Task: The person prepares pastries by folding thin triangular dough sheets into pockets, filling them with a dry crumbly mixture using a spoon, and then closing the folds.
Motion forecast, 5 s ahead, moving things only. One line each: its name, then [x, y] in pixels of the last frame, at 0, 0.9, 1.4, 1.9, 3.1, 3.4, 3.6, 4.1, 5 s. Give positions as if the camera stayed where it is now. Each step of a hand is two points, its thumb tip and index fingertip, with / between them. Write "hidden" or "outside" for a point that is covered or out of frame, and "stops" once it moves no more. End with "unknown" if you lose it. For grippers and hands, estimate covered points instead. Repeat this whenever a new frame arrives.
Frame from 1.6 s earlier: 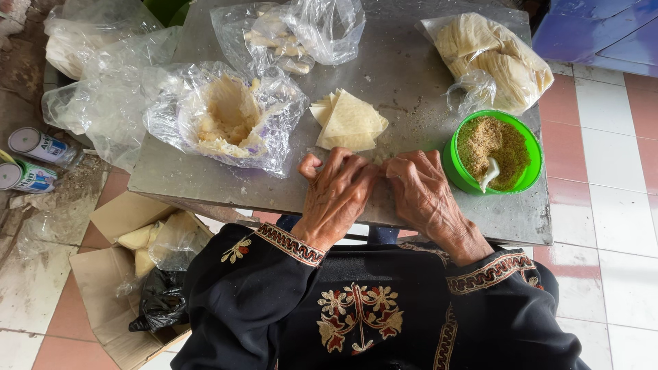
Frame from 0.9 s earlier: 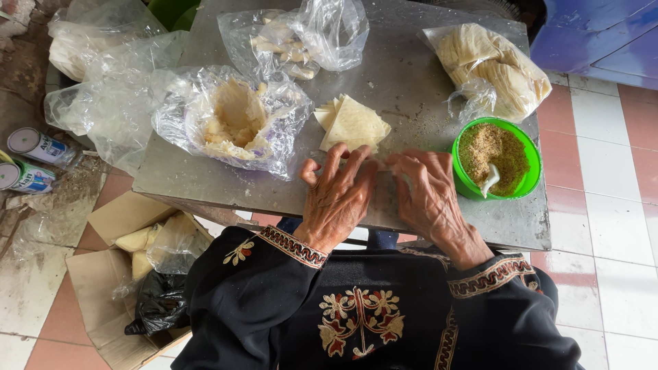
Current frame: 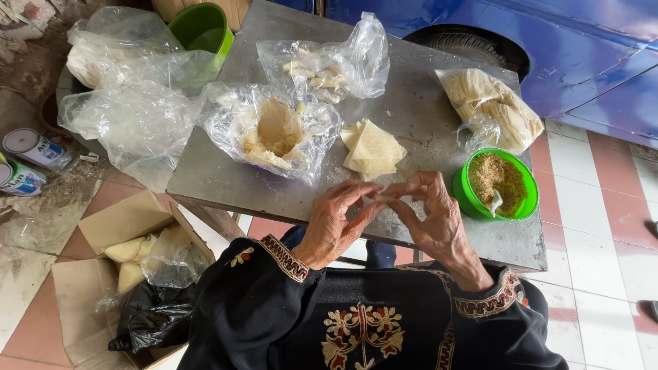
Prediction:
small rolled pastry: [378, 197] [383, 202] [385, 205] [397, 212] [384, 203] [383, 199] [382, 196] stops
left hand: [378, 206]/[378, 185] [379, 206]/[378, 195] [381, 209]/[381, 197] [384, 219]/[390, 208] [376, 216]/[382, 204] [383, 213]/[384, 205] [381, 212]/[379, 205] [377, 214]/[379, 199] [371, 206]/[374, 197]
right hand: [392, 200]/[411, 188] [390, 208]/[406, 193] [389, 211]/[404, 193] [406, 206]/[420, 193] [390, 210]/[396, 196] [389, 206]/[396, 191] [391, 206]/[397, 193] [389, 203]/[390, 193] [389, 202]/[390, 186]

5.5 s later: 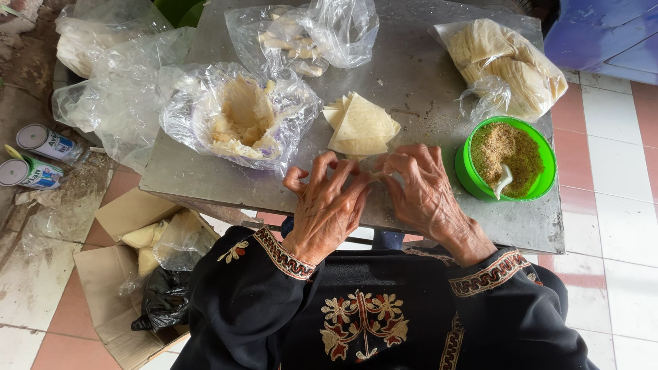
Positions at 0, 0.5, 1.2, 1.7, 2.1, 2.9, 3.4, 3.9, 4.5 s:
small rolled pastry: [372, 177] [369, 173] [434, 10] hidden hidden hidden hidden hidden hidden
thin triangular dough sheet: [364, 123] [364, 123] [364, 123] [364, 123] [364, 123] [365, 177] [367, 177] [427, 215] [392, 199]
thin triangular dough sheet: hidden hidden hidden hidden hidden [362, 180] [364, 180] [342, 155] [336, 127]
left hand: [365, 193]/[369, 177] [360, 193]/[362, 159] [364, 187]/[351, 183] [340, 175]/[339, 147] [347, 178]/[342, 148] [355, 173]/[360, 163] [359, 173]/[359, 174] [321, 148]/[327, 146] [343, 152]/[340, 136]
right hand: [380, 177]/[385, 162] [381, 174]/[383, 160] [433, 4]/[452, 16] [373, 116]/[371, 99] [381, 113]/[388, 93] [379, 182]/[387, 143] [395, 170]/[398, 161] [441, 179]/[444, 169] [399, 177]/[401, 163]

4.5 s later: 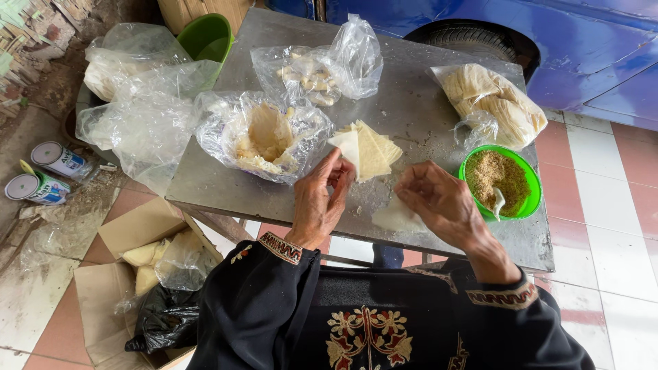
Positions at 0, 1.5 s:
thin triangular dough sheet: [397, 216] [382, 206]
left hand: [353, 171]/[351, 157] [361, 189]/[344, 153]
right hand: [404, 195]/[405, 183] [303, 159]/[290, 157]

